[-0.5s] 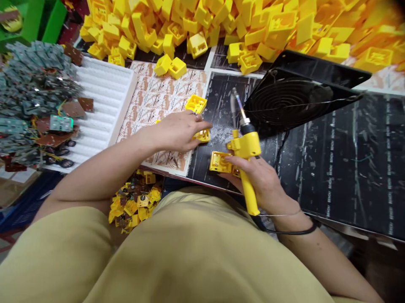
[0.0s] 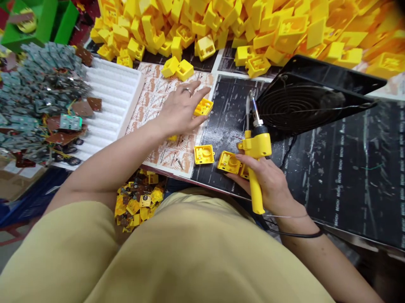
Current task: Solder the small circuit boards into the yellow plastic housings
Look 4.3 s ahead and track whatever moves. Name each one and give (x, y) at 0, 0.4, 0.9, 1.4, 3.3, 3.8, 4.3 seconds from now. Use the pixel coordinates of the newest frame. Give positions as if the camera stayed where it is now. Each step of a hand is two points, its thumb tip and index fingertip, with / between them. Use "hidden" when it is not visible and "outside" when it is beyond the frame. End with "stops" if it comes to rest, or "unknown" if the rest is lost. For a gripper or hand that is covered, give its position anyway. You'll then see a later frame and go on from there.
yellow soldering gun: (257, 146) (258, 145) (269, 147) (276, 150) hidden hidden hidden
yellow plastic housing: (245, 171) (246, 169) (256, 173) (260, 174) hidden hidden hidden
yellow plastic housing: (229, 162) (230, 160) (241, 164) stops
yellow plastic housing: (203, 108) (183, 140) (198, 152) (207, 156) stops
left hand: (204, 119)/(207, 97) (174, 143)/(204, 133) (192, 158)/(215, 135) (199, 158)/(204, 126) (106, 101)/(91, 78) (102, 108)/(87, 81) (88, 92)/(79, 75)
right hand: (232, 173)/(236, 156) (232, 171)/(237, 153) (242, 175)/(247, 154) (243, 176)/(254, 155) unknown

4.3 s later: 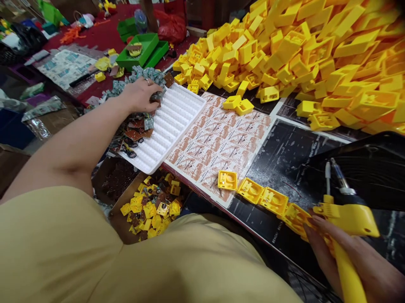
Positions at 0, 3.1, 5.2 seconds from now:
yellow soldering gun: hidden (333, 201) (299, 223)
bunch of wired circuit boards: (154, 95) (211, 128) (211, 128)
left hand: (168, 105)/(161, 89) (215, 177)/(214, 177) (228, 177)/(224, 180)

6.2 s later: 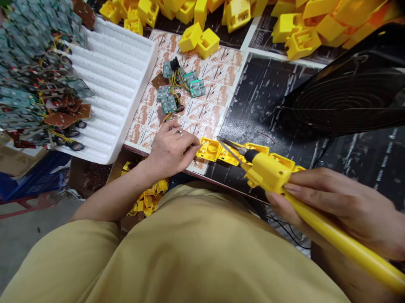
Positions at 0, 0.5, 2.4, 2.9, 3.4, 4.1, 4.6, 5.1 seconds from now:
yellow soldering gun: (269, 173) (275, 175) hidden (339, 143) (355, 113) (366, 111) outside (393, 113)
small wired circuit board: (197, 88) (197, 88) (200, 84) (238, 104) (272, 143) (266, 145) (286, 142) (273, 153)
left hand: (197, 145)/(194, 147) (197, 146)/(193, 149) (199, 90)/(200, 79) (235, 98)/(247, 83) (228, 124)/(233, 117) (223, 136)/(250, 126) (234, 139)/(236, 116) (232, 135)/(247, 116)
right hand: (270, 190)/(280, 195) (273, 197)/(289, 175) unknown

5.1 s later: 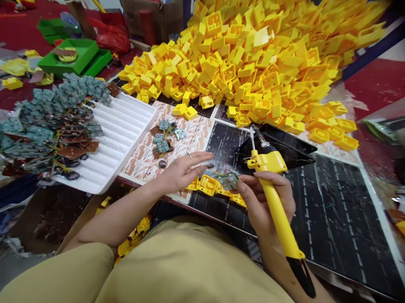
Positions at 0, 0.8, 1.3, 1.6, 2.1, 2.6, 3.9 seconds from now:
yellow soldering gun: (268, 162) (226, 167) (231, 181) (235, 191) (242, 209) (256, 209) hidden
left hand: (208, 170)/(216, 159) (200, 175)/(200, 176) (199, 181)/(197, 182) (199, 182)/(196, 183) (196, 182)/(193, 185) (197, 181)/(194, 183) (198, 179)/(195, 181)
right hand: (236, 186)/(254, 176) (210, 193)/(212, 180) unknown

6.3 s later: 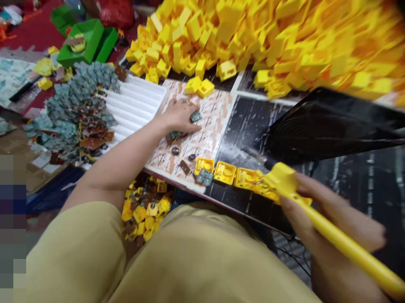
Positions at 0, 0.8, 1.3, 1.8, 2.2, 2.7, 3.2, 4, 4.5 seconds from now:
yellow soldering gun: (280, 181) (302, 139) (392, 153) (383, 148) (399, 154) (349, 154) (302, 160) (292, 195) (287, 213)
small wired circuit board: (196, 116) (227, 137) (282, 174) (286, 177) (294, 179) (269, 185) (247, 180) hidden hidden
left hand: (194, 127)/(196, 113) (258, 153)/(260, 156) (264, 182)/(258, 175) (254, 163)/(254, 159) (265, 175)/(272, 166) (250, 163)/(255, 163) (262, 162)/(253, 158) (230, 167)/(225, 166) (229, 167)/(223, 167)
right hand: (280, 195)/(291, 177) (251, 174)/(271, 158) (277, 182)/(330, 170) (286, 179)/(340, 167) (289, 179)/(348, 169) (269, 182)/(309, 171) (250, 188)/(278, 174) unknown

